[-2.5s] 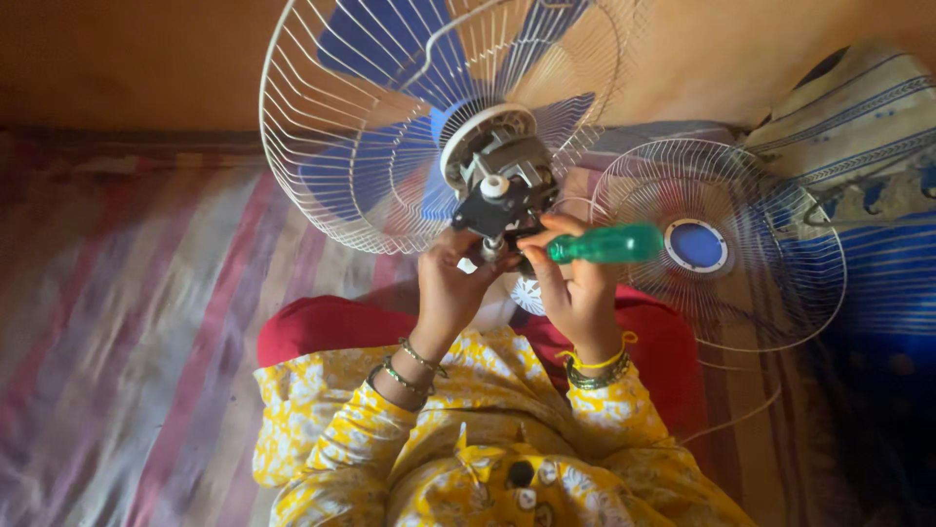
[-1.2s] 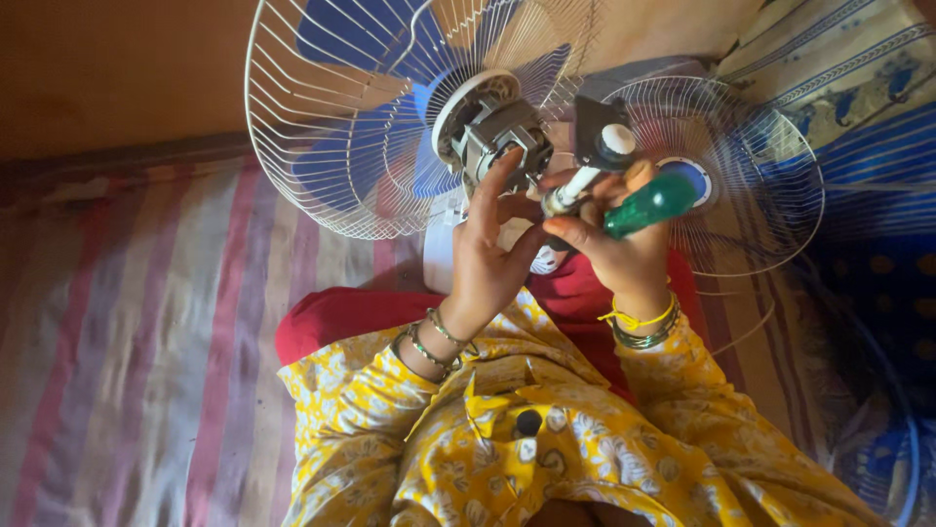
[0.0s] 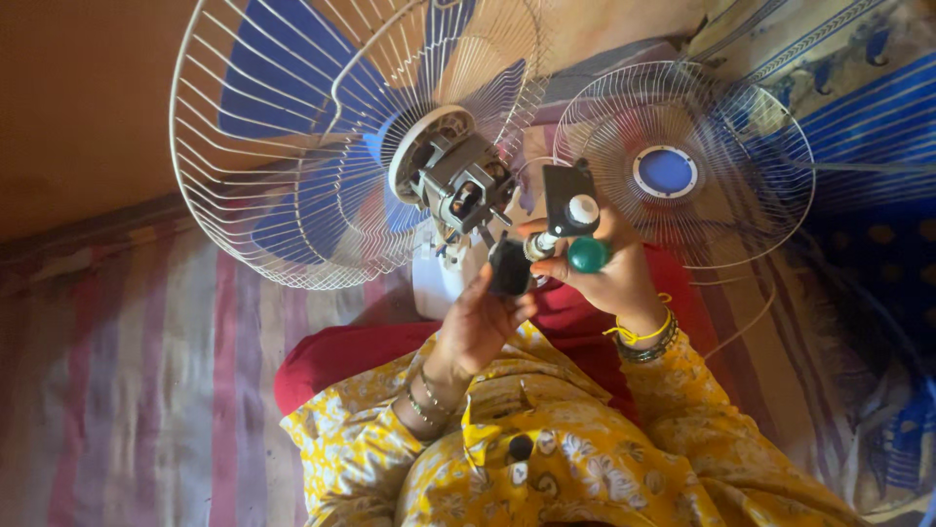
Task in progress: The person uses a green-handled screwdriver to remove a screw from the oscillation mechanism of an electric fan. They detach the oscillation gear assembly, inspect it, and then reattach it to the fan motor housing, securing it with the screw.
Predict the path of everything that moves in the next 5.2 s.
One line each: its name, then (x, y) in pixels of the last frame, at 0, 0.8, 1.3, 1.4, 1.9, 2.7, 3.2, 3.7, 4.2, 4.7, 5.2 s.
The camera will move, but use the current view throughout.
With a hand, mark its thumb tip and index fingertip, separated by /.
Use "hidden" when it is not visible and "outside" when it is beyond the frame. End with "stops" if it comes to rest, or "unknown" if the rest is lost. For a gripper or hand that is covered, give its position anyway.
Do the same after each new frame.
green-handled screwdriver: (585, 256) (549, 263) (557, 267) (580, 256) (505, 238) (484, 331) (481, 354) stops
white oscillation gear shaft with black plate: (565, 220) (533, 226) (501, 236) (497, 214) (460, 215) (421, 215) (413, 221) (412, 223) (420, 226) (431, 229) (429, 229)
black gearbox housing: (509, 268) (485, 280) (476, 278) (474, 278) (466, 276) stops
left hand: (481, 268)/(515, 264) (463, 276)/(445, 236) (503, 289)/(497, 239) (496, 283)/(493, 241) (469, 270)/(462, 236) (445, 271)/(430, 239) (435, 274)/(423, 247) (431, 279)/(418, 249) (434, 282)/(422, 251) stops
right hand: (534, 263)/(561, 248) (511, 289)/(498, 213) (537, 302)/(524, 217) (556, 296)/(532, 221) (523, 260)/(515, 217) (492, 344)/(479, 315) (492, 274)/(475, 286) (543, 235)/(491, 241) (538, 243)/(502, 243) (537, 250)/(528, 257) (538, 249)/(532, 252)

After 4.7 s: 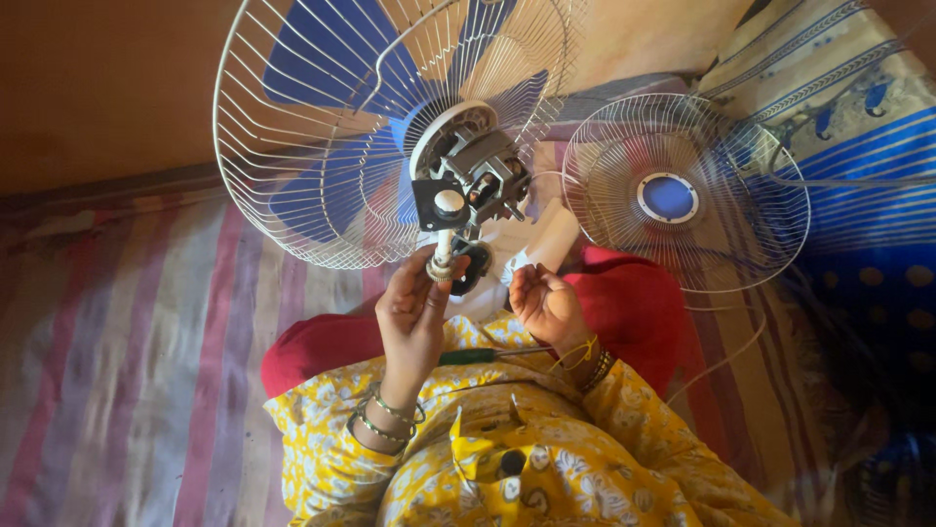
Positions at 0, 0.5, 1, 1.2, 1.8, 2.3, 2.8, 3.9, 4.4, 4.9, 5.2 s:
white oscillation gear shaft with black plate: (445, 225) (443, 225) (445, 224) (445, 225) (445, 224) (466, 225) (471, 248) (480, 242) stops
left hand: (445, 280)/(437, 248) (444, 279)/(436, 247) (446, 280)/(438, 249) (445, 280)/(439, 248) (446, 280)/(438, 247) (455, 281)/(446, 249) (464, 301)/(493, 283) (471, 305)/(495, 294) stops
right hand: (538, 265)/(529, 269) (540, 263)/(533, 265) (539, 265)/(535, 267) (537, 266)/(528, 267) (536, 266)/(527, 268) (531, 264)/(525, 268) (536, 276)/(512, 264) (510, 299)/(497, 279) stops

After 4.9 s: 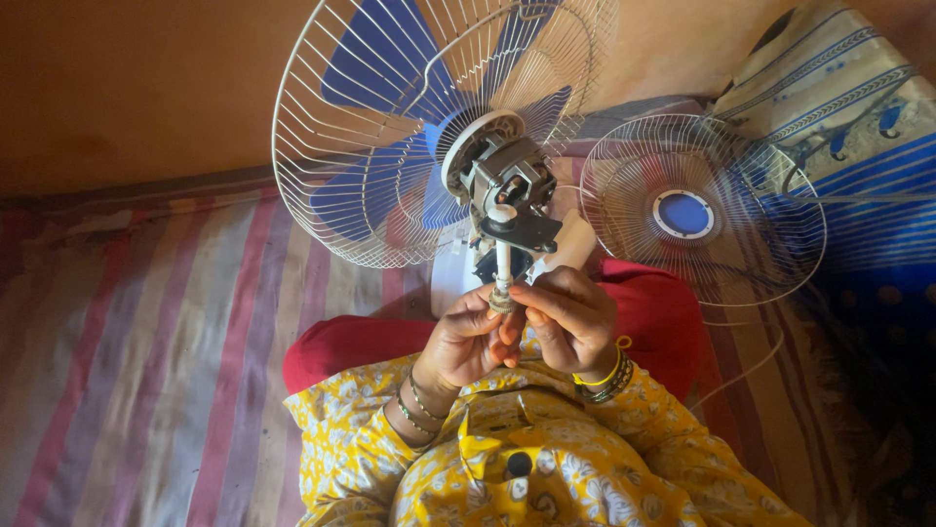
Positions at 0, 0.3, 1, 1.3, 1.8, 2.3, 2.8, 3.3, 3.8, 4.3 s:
white oscillation gear shaft with black plate: (507, 247) (508, 248) (505, 247) (507, 247) (502, 251) (492, 245) (479, 232) (464, 226) stops
white plastic motor cover: (570, 246) (570, 246) (570, 246) (570, 246) (570, 246) (570, 246) (570, 246) (570, 246) (555, 246) (547, 241)
left hand: (494, 308)/(514, 303) (494, 308)/(516, 300) (493, 308)/(515, 300) (493, 307)/(517, 299) (497, 308)/(514, 283) (494, 305)/(508, 278) (487, 288)/(495, 264) (478, 278)/(475, 251) (473, 276)/(470, 251) (470, 282)/(471, 258)
right hand: (530, 305)/(519, 287) (532, 306)/(521, 283) (532, 302)/(519, 282) (533, 301)/(521, 284) (535, 307)/(530, 294) (528, 310)/(519, 295) (524, 294)/(507, 274) (545, 259)/(549, 254) (550, 226)/(560, 220) (545, 230)/(557, 217)

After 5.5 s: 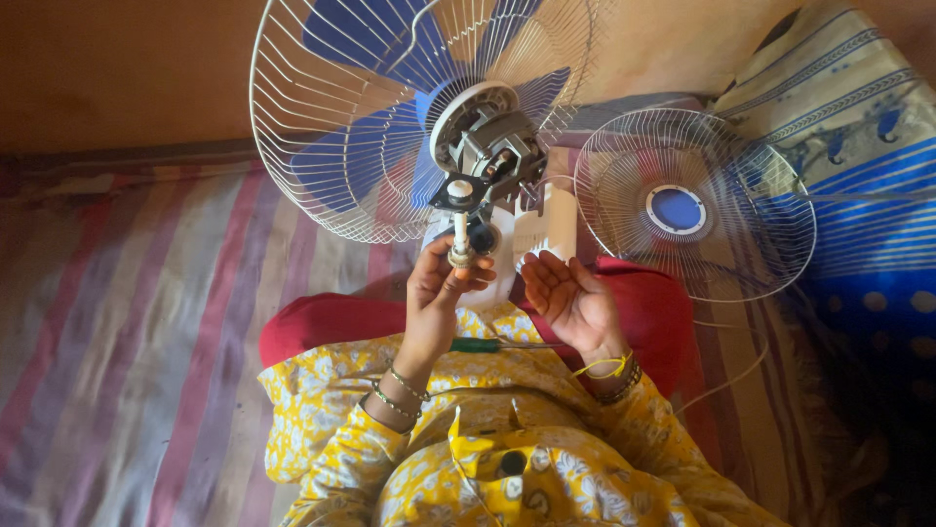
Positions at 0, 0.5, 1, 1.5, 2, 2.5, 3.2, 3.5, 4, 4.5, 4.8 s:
right hand: (575, 258)/(543, 254) (568, 262)/(538, 257) (561, 264)/(532, 254) (555, 265)/(526, 256) (553, 265)/(524, 256) (553, 265)/(525, 256) (555, 265)/(526, 257) (553, 265)/(524, 257) (550, 265)/(532, 266) (545, 275)/(521, 260) (537, 286)/(526, 292)

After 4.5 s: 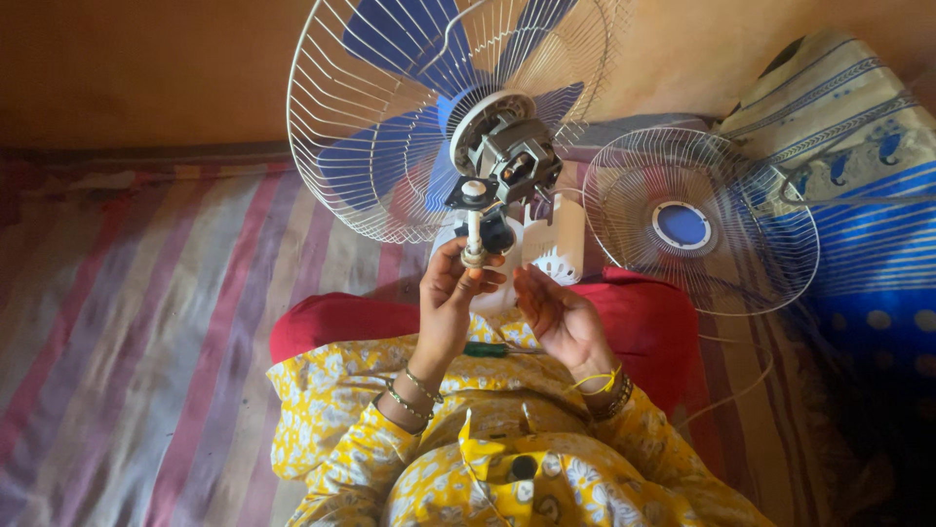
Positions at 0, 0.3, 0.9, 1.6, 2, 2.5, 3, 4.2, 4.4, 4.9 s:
white oscillation gear shaft with black plate: (474, 214) (487, 219) (490, 206) (495, 206) (517, 214) (550, 230) (566, 236) (571, 240) (571, 240) (564, 235)
left hand: (478, 268)/(475, 242) (489, 273)/(482, 248) (491, 260)/(478, 232) (514, 263)/(496, 225) (527, 270)/(511, 229) (524, 272)/(524, 249) (522, 270)/(522, 244) (522, 277)/(522, 241) (519, 275)/(522, 231) (519, 275)/(519, 227)
right hand: (553, 282)/(529, 266) (543, 293)/(533, 298) (543, 287)/(538, 287) (552, 256)/(555, 243) (529, 255)/(536, 244) (546, 276)/(548, 234) (540, 276)/(543, 239) (548, 278)/(547, 235) (553, 274)/(554, 208) (545, 266)/(540, 224)

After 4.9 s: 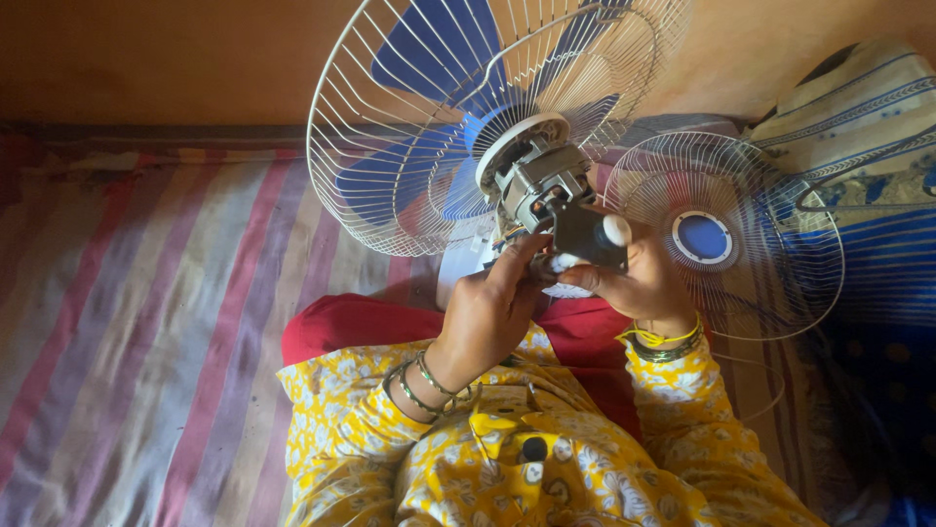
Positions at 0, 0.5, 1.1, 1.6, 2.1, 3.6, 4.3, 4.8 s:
white oscillation gear shaft with black plate: (588, 244) (584, 238) (583, 239) (586, 248) (597, 260) (596, 258) (588, 263) (540, 231)
black gearbox housing: (532, 268) (535, 268) (534, 270) (534, 269) (514, 263) (511, 263) (513, 267) (518, 270)
left hand: (538, 282)/(542, 234) (541, 288)/(543, 238) (542, 288)/(542, 238) (540, 287)/(537, 239) (535, 286)/(545, 235) (534, 284)/(548, 253) (532, 287)/(534, 245) (515, 263)/(511, 229)
right hand: (566, 275)/(563, 230) (570, 279)/(564, 239) (566, 281)/(563, 240) (569, 285)/(567, 236) (570, 285)/(582, 216) (561, 283)/(565, 245) (563, 292)/(571, 217) (531, 264)/(531, 226)

